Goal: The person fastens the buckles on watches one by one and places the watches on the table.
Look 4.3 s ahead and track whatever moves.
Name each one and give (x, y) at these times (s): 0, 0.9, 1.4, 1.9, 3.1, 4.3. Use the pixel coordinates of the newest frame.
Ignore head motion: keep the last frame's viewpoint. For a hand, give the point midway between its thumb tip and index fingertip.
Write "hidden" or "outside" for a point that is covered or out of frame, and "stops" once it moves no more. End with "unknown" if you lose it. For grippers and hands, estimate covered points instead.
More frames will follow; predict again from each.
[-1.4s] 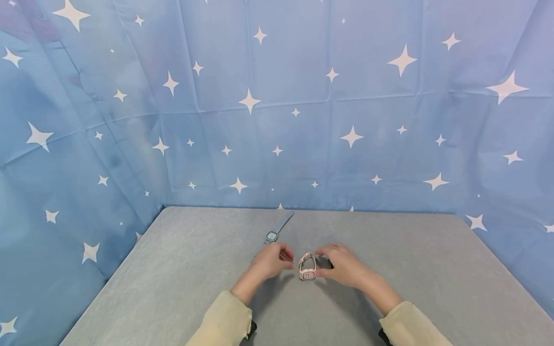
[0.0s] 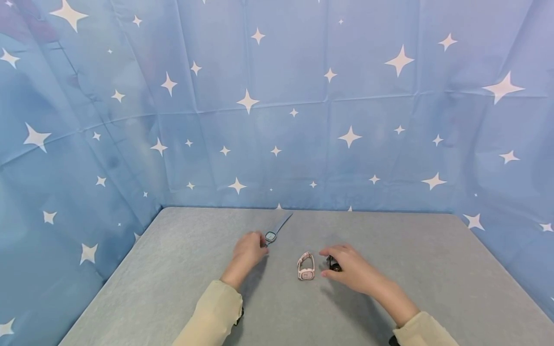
blue wristwatch: (270, 237) (274, 237) (277, 234) (283, 229) (312, 238) (319, 247)
left hand: (272, 249) (274, 250) (279, 243) (286, 237) (312, 247) (301, 258)
right hand: (328, 263) (329, 266) (329, 267) (325, 266) (316, 243) (346, 233)

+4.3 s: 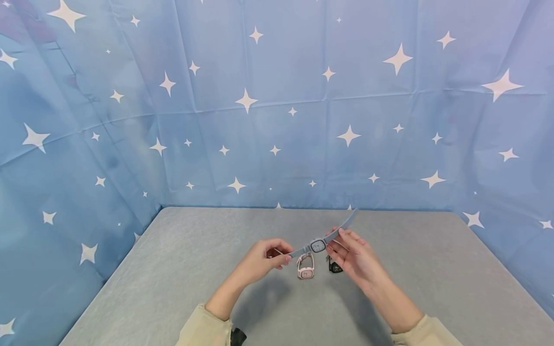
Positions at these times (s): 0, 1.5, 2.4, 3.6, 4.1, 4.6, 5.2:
blue wristwatch: (318, 246) (312, 250) (311, 254) (310, 255) (310, 257) (311, 259) (312, 261)
left hand: (300, 257) (280, 238) (282, 236) (293, 239) (300, 243) (305, 247) (307, 248)
right hand: (345, 232) (341, 229) (329, 239) (319, 252) stops

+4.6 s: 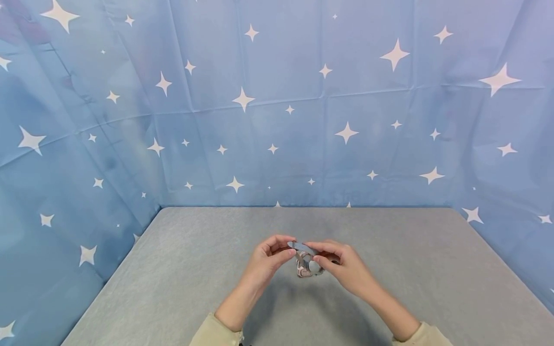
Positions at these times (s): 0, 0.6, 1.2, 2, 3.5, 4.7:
blue wristwatch: (309, 258) (310, 260) (315, 267) (311, 264) (310, 267) (304, 270)
left hand: (303, 246) (306, 247) (309, 251) (309, 252) (314, 260) (316, 263)
right hand: (316, 253) (314, 253) (310, 253) (319, 260) stops

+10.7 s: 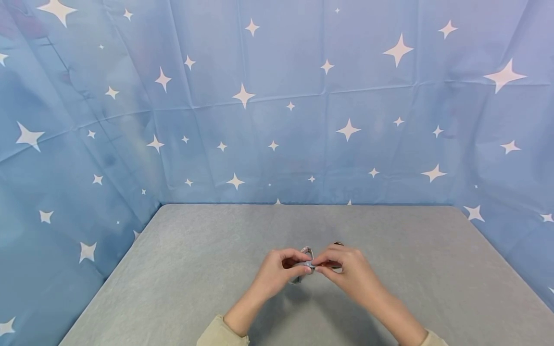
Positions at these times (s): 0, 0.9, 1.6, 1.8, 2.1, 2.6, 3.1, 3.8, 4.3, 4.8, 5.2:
left hand: (319, 266) (309, 266) (315, 263) (318, 261) (317, 259) (315, 261) (317, 263) (312, 262) (313, 262) (313, 262) (304, 261)
right hand: (321, 270) (324, 261) (322, 261) (322, 260) (323, 257) (318, 261) (318, 264) (322, 260) (318, 261) (313, 266) (315, 266)

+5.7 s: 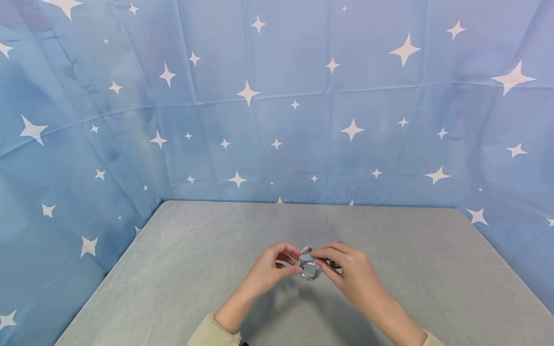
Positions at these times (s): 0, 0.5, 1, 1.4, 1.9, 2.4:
blue wristwatch: (308, 266) (308, 266) (307, 268) (309, 272) (310, 271) (293, 253)
left hand: (309, 263) (311, 267) (311, 268) (316, 267) (317, 265) (293, 245)

